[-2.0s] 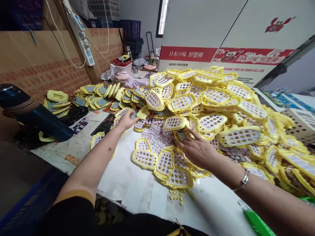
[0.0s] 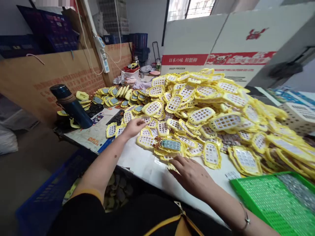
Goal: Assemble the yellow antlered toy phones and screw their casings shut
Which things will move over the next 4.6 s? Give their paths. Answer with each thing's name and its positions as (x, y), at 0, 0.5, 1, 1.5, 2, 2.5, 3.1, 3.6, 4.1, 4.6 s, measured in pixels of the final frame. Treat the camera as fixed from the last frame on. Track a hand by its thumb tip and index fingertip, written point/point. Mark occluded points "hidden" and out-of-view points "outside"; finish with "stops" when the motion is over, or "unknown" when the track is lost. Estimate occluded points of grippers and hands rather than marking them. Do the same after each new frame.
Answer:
yellow toy phone half with grey keypad: (170, 146) (170, 146) (170, 146) (170, 146) (170, 146) (170, 146) (167, 145) (161, 140) (166, 146) (166, 146)

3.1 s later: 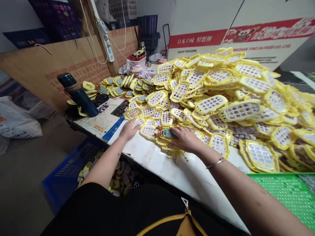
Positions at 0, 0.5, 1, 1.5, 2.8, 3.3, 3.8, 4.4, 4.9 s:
yellow toy phone half with grey keypad: (168, 134) (163, 129) (167, 135) (167, 135) (167, 135) (167, 135) hidden hidden hidden
stack of yellow antlered phone halves: (129, 81) (129, 81) (129, 81) (129, 81) hidden (132, 91) (123, 114) (145, 118) (142, 121)
stack of yellow antlered phone halves: hidden hidden (118, 96) (118, 96) (116, 91) (116, 111) (116, 146) (143, 146) (133, 148)
left hand: (138, 124)/(135, 119) (139, 126)/(133, 121) (135, 124)/(130, 119) (111, 74)/(104, 73) (120, 78)/(119, 78) (118, 87)/(115, 85) (113, 115)/(108, 117) (135, 116)/(133, 114) (118, 105)/(113, 102)
right hand: (170, 142)/(170, 129) (167, 130)/(161, 121) (153, 102)/(147, 104) (126, 76)/(132, 78) unknown

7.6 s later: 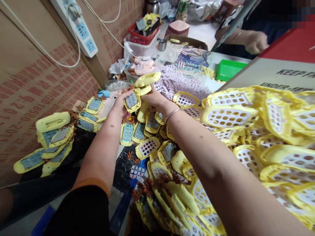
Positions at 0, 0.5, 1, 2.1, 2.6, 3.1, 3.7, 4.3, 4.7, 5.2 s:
large stack of yellow antlered phone halves: (139, 92) (138, 97) (124, 103) (183, 219) (176, 222) stops
bunch of yellow antlered phone halves: hidden hidden hidden (152, 130) (152, 130) (151, 124) (144, 128) (152, 127) (157, 127) (139, 132)
bunch of yellow antlered phone halves: hidden hidden hidden hidden (176, 135) (169, 120) (171, 128) (173, 144) (173, 151) (203, 207)
left hand: (132, 91)/(133, 89) (130, 97)/(132, 97) (108, 108)/(112, 102) outside (159, 215)/(152, 193) (157, 129)/(146, 120) (147, 126)/(148, 113) (161, 119)/(157, 108) (165, 127)/(163, 106) (146, 133)/(134, 111)
right hand: (137, 98)/(141, 85) (135, 103)/(137, 92) (122, 116)/(122, 92) outside (171, 131)/(168, 119) (157, 109)/(164, 108) (159, 123)/(164, 116) (177, 160)/(171, 138) (184, 168)/(171, 156) outside/(209, 232)

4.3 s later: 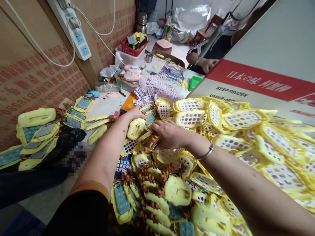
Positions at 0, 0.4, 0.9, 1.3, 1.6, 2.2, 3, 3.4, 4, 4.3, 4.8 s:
bunch of yellow antlered phone halves: (138, 126) (142, 126) (127, 126) (111, 196) (113, 190) (119, 206) stops
bunch of yellow antlered phone halves: (154, 138) (153, 143) (168, 173) (216, 231) (215, 215) stops
yellow toy phone half with grey keypad: hidden hidden hidden hidden hidden (147, 132) (148, 129) (159, 136) (197, 185) (199, 188) (193, 186)
yellow toy phone half with grey keypad: hidden hidden hidden hidden hidden hidden hidden (149, 125) (139, 132) (149, 170) (145, 176)
handful of yellow antlered phone halves: (97, 128) (97, 128) (97, 128) (97, 128) (97, 128) (97, 128) (97, 128) (97, 128) (97, 128) (97, 128) (99, 135)
left hand: (146, 119)/(143, 110) (149, 125)/(148, 109) (132, 127)/(123, 110) (111, 204)/(116, 172) (108, 189)/(106, 166) (149, 141)/(148, 135) (149, 140)/(148, 138) (149, 127)/(145, 123) (138, 132)/(137, 132) (144, 175)/(144, 166) (113, 144)/(109, 120)
right hand: (156, 150)/(152, 133) (161, 156)/(152, 147) (189, 195)/(170, 185) (214, 233)/(199, 205) (196, 195)/(186, 175) (149, 136)/(141, 130) (149, 134)/(149, 133) (164, 136)/(161, 137) (200, 175)/(193, 158) (187, 168)/(177, 160) (134, 146)/(126, 141)

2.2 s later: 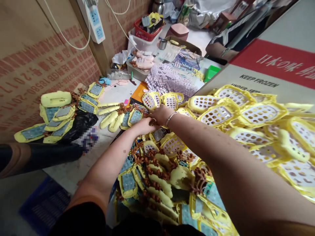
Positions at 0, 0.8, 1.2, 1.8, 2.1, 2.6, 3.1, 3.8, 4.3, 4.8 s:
yellow toy phone half with grey keypad: (157, 121) (158, 117) (171, 121) (205, 171) (208, 173) (202, 171) stops
yellow toy phone half with grey keypad: hidden hidden (157, 115) (148, 119) (156, 154) (153, 158) stops
handful of yellow antlered phone halves: (111, 117) (111, 117) (111, 117) (111, 117) (111, 117) (108, 121) (115, 113) (112, 105) (132, 169) (152, 184)
handful of yellow antlered phone halves: (133, 118) (133, 118) (133, 118) (133, 118) (133, 118) (133, 118) (127, 123) (131, 119) (154, 118) (167, 150)
left hand: (158, 129)/(156, 124) (158, 129)/(156, 126) (157, 116)/(154, 112) (148, 119)/(147, 120) (153, 157)/(152, 150) (122, 130)/(119, 106) (117, 118)/(118, 103) (113, 116)/(115, 99) (125, 197)/(141, 171) outside/(159, 206)
right hand: (158, 125)/(149, 119) (158, 122)/(157, 122) (176, 121)/(172, 123) (208, 163)/(202, 147) (197, 155)/(186, 147) (143, 132)/(136, 127) (132, 122)/(121, 115) (128, 124)/(127, 124) (161, 125)/(154, 127) unknown

